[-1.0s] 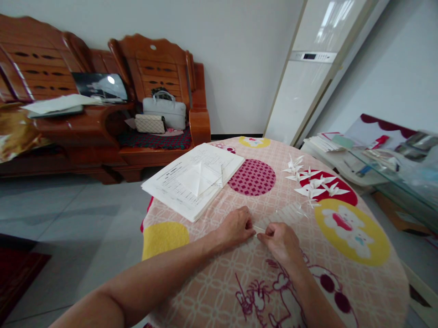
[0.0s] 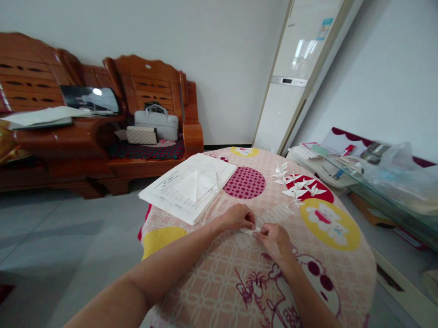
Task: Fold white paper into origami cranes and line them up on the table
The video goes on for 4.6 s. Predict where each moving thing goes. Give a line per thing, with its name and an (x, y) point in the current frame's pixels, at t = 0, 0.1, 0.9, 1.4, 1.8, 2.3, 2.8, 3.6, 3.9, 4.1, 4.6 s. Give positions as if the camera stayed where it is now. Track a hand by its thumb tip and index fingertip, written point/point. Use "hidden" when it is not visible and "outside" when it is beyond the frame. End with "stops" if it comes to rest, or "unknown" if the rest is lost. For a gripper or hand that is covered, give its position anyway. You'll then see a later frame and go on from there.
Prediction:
partly folded white paper crane: (252, 232) (252, 231) (266, 221) (264, 230) (267, 222) (267, 223) (267, 224) (263, 227) stops
left hand: (253, 228)/(253, 228) (252, 229)/(253, 229) (264, 221)/(259, 225) (263, 229)/(258, 231) (261, 226)/(263, 222) (261, 226)/(263, 224) (261, 227)/(262, 227) (266, 226)/(260, 224) (266, 224)/(261, 225) (267, 226)/(261, 225) (267, 228)/(261, 225)
right hand: (257, 233)/(260, 239) (257, 232)/(260, 239) (265, 223)/(261, 229) (266, 228)/(267, 236) (266, 225)/(264, 232) (266, 226)/(264, 233) (265, 227)/(262, 231) (270, 227)/(262, 228) stops

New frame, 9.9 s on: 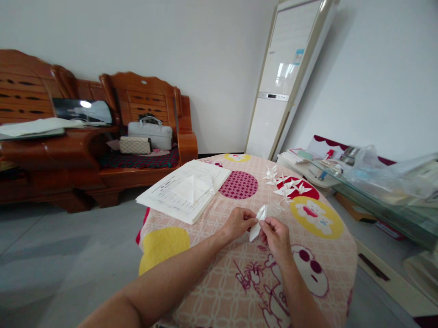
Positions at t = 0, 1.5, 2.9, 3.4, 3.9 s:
left hand: (259, 221)/(258, 224) (251, 224)/(253, 225) stops

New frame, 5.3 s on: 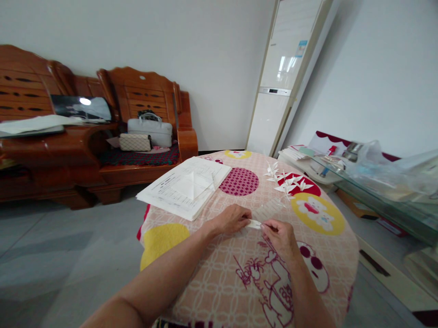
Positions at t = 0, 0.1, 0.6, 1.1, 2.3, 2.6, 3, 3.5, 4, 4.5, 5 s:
left hand: (247, 222)/(250, 225) (247, 223)/(250, 226) (249, 223)/(250, 227) (251, 223)/(251, 226) (264, 224)/(249, 226) (262, 222)/(249, 226) (265, 223)/(253, 227) (265, 224)/(253, 228) (266, 230)/(257, 234) (266, 232)/(260, 236) (265, 231)/(252, 233)
right hand: (262, 225)/(262, 232) (263, 226)/(263, 233) (267, 215)/(265, 227) (262, 219)/(261, 227) stops

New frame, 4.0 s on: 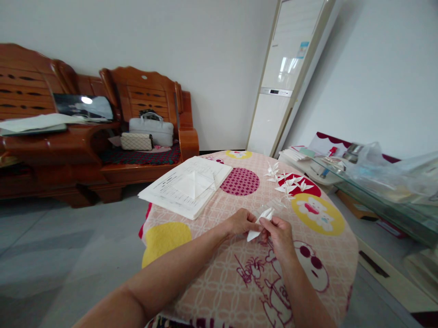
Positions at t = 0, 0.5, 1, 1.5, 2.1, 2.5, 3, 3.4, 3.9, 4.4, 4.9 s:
partly folded white paper crane: (260, 224) (261, 224) (260, 228) (258, 223) (257, 225) (253, 225) (249, 230) stops
left hand: (267, 230)/(258, 233) (267, 232)/(261, 235) (266, 230)/(253, 232) (265, 221)/(253, 226) (264, 217)/(253, 224) (259, 220)/(251, 225) (246, 224)/(250, 228) (244, 236)/(250, 232) (243, 238)/(251, 230) (245, 235)/(250, 232) (247, 236)/(248, 238)
right hand: (261, 218)/(262, 226) (262, 218)/(265, 227) (260, 218)/(263, 229) (261, 218)/(261, 227) (260, 221)/(260, 229) (255, 221)/(257, 229) (254, 229)/(253, 232) (257, 236)/(249, 236) (255, 233)/(249, 236) (256, 231)/(248, 233) (254, 232)/(250, 238)

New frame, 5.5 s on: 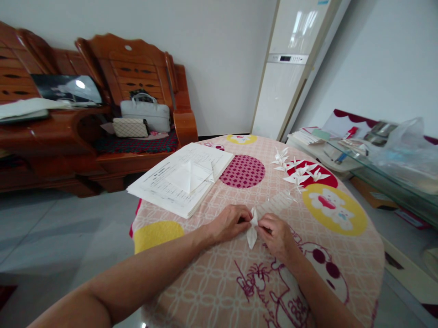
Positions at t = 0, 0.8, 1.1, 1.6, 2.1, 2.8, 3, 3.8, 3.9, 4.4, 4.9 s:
left hand: (248, 225)/(250, 228) (250, 225)/(252, 226) (249, 225)/(251, 228) (249, 221)/(248, 225) (248, 221)/(246, 224) (247, 221)/(246, 221) (248, 223)/(251, 222) (248, 222)/(251, 223) (248, 222)/(251, 222) (251, 220)/(248, 213) (253, 217)/(243, 221)
right hand: (259, 226)/(262, 236) (258, 225)/(262, 233) (258, 226)/(263, 234) (257, 224)/(261, 232) (256, 223)/(258, 230) (256, 223)/(259, 228) (256, 223)/(259, 228) (257, 225)/(261, 229) (257, 225)/(261, 229) (258, 224)/(261, 229) (257, 219)/(257, 223)

